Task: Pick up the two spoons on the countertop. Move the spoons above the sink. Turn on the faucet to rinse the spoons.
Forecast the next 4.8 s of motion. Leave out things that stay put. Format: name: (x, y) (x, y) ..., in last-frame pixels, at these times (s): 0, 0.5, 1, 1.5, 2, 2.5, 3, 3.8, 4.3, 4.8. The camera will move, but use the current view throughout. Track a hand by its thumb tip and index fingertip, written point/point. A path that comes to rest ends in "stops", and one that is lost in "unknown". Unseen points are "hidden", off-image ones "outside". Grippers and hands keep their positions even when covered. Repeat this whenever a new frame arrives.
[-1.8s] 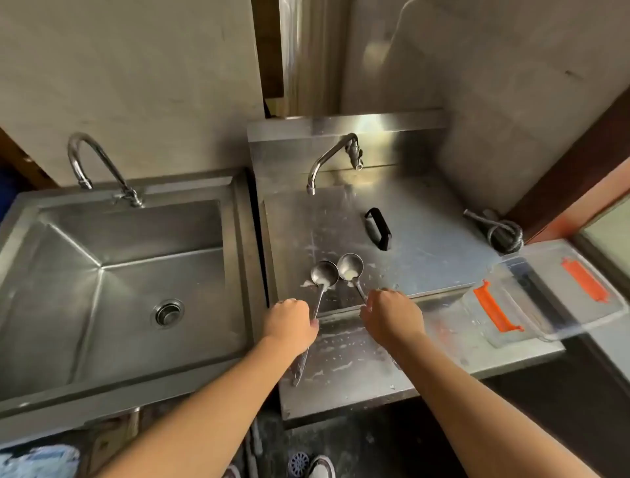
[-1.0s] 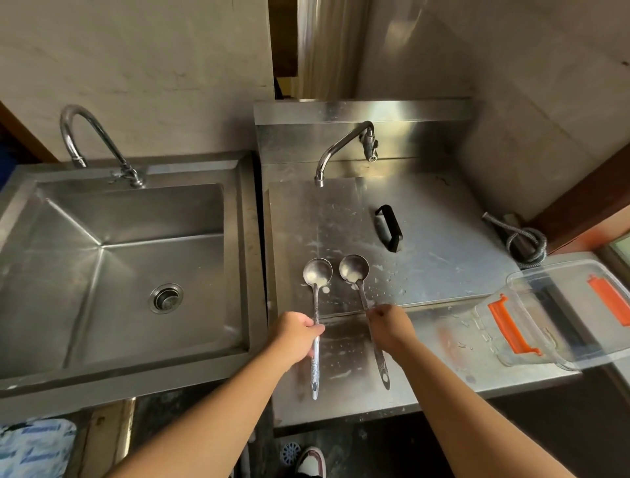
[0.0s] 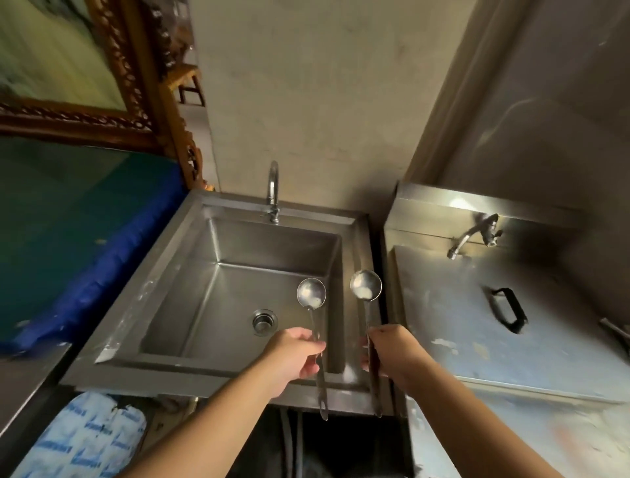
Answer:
long-handled steel spoon: (315, 327) (198, 318) (205, 290) (267, 254) (288, 239) (284, 243) (285, 243) (285, 234) (286, 233) (282, 239)
long-handled steel spoon: (369, 321) (224, 311) (238, 280) (286, 247) (305, 226) (298, 232) (301, 231) (301, 221) stops
left hand: (324, 346)/(320, 344) (200, 327)/(205, 330) (219, 304)/(220, 305) (280, 262)/(280, 262) (266, 255)/(262, 263) (263, 217)/(261, 213) (263, 217)/(263, 214) (266, 212)/(262, 213) (266, 212)/(261, 215) (261, 233)/(268, 225)
right hand: (372, 336)/(363, 347) (227, 329)/(215, 330) (230, 294)/(231, 299) (290, 252)/(295, 255) (294, 233)/(311, 235) (289, 236)/(302, 245) (290, 237)/(304, 243) (289, 229)/(304, 232) (290, 228)/(304, 231) (285, 234)/(300, 236)

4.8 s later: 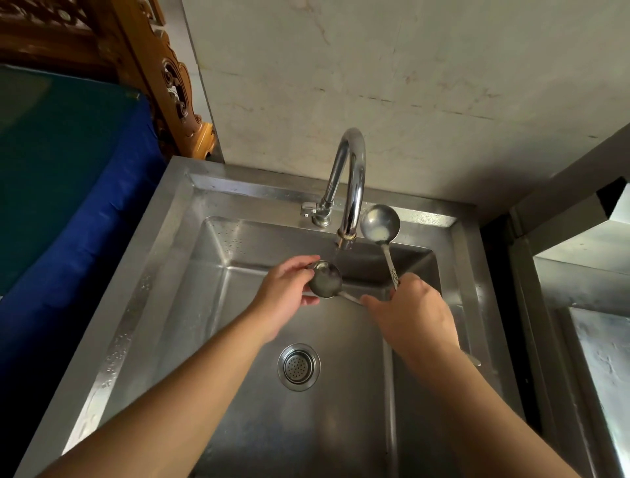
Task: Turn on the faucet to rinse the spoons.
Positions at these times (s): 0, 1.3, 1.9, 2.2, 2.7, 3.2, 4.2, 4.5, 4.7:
long-handled steel spoon: (355, 301) (352, 299) (354, 291) (347, 299) (353, 304) (346, 309) (320, 321) (315, 333) (319, 334)
long-handled steel spoon: (393, 270) (390, 278) (397, 273) (390, 281) (394, 284) (386, 288) (349, 292) (333, 297) (337, 300)
left hand: (309, 272)/(323, 261) (331, 287)/(335, 249) (325, 246)/(334, 229) (326, 287)/(331, 246) (341, 254)/(340, 248) (327, 299)/(327, 257) (275, 290)/(292, 275) (283, 277)/(295, 270) (305, 274)/(305, 248)
right hand: (365, 294)/(393, 298) (364, 301)/(384, 305) (362, 294)/(381, 303) (358, 304)/(380, 310) (364, 308)/(386, 315) (356, 314)/(381, 317) (331, 311)/(349, 327) (338, 307)/(335, 329) (342, 315)/(342, 325)

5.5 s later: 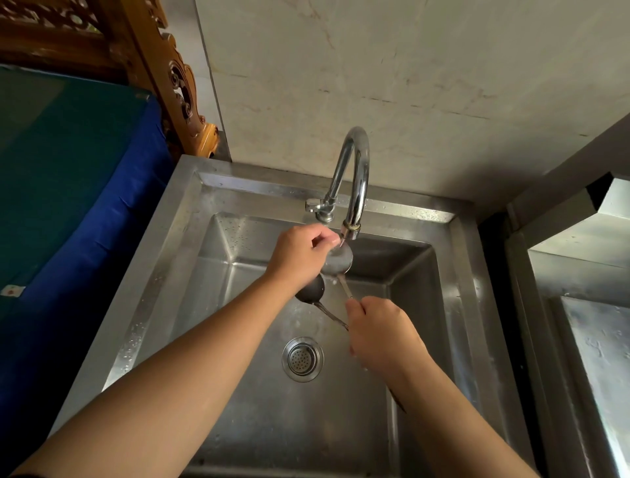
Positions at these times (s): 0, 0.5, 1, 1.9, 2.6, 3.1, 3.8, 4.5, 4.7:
long-handled steel spoon: (334, 316) (329, 316) (333, 312) (332, 312) (330, 317) (328, 311) (330, 313) (341, 299) (340, 288)
left hand: (333, 240)/(336, 247) (342, 277)/(341, 245) (320, 241)/(335, 234) (322, 247)/(340, 232) (337, 243)/(340, 239) (306, 245)/(319, 239) (301, 251)/(306, 247) (306, 259)/(310, 257) (305, 256)/(320, 254)
right hand: (355, 305)/(353, 324) (352, 303)/(352, 331) (358, 301)/(355, 334) (355, 303)/(349, 336) (349, 312)/(340, 342) (345, 308)/(338, 326) (351, 307)/(340, 322) (350, 299)/(345, 319) (348, 298)/(349, 320)

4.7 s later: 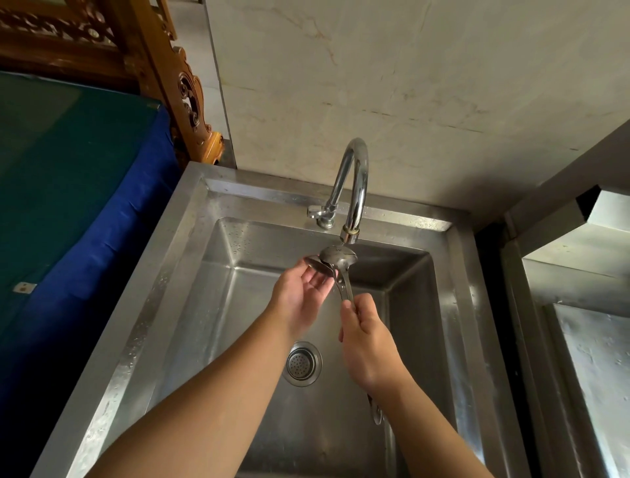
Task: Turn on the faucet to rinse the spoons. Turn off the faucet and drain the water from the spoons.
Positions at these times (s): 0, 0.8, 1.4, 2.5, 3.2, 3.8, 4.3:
long-handled steel spoon: (340, 291) (342, 290) (343, 293) (347, 291) (322, 304) (334, 329) (362, 324)
long-handled steel spoon: (348, 291) (351, 289) (351, 292) (376, 288) (342, 292) (360, 322) (378, 330)
left hand: (306, 260)/(321, 259) (359, 261)/(341, 245) (341, 226)/(342, 245) (356, 260)/(346, 241) (354, 247)/(339, 249) (326, 228)/(320, 225) (317, 254)/(316, 232)
right hand: (347, 300)/(348, 321) (352, 306)/(360, 320) (354, 309)/(365, 326) (357, 298)/(367, 321) (335, 309)/(346, 326) (345, 335)/(359, 366) (368, 340)/(369, 376)

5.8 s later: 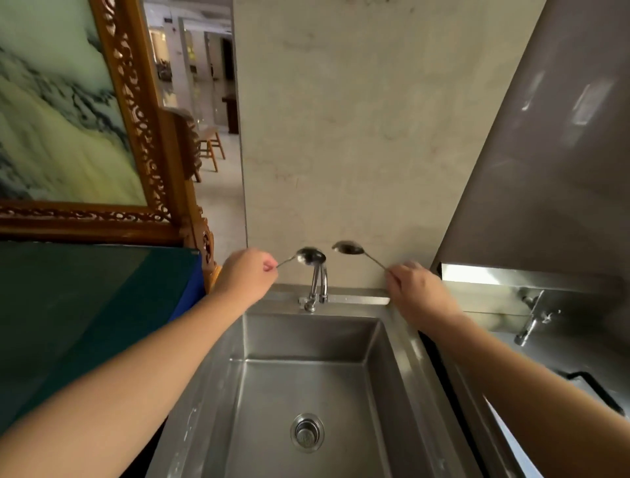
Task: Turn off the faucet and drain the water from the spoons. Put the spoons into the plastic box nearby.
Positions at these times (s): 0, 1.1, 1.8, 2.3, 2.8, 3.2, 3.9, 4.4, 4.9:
long-handled steel spoon: (282, 263) (318, 86) outside outside outside outside outside stops
long-handled steel spoon: (381, 265) (500, 106) outside outside outside outside outside outside outside
left hand: (272, 267)/(277, 267) (305, 105)/(309, 95) outside outside outside outside outside outside outside
right hand: (389, 272)/(391, 284) (525, 125)/(512, 117) outside outside outside outside outside outside outside

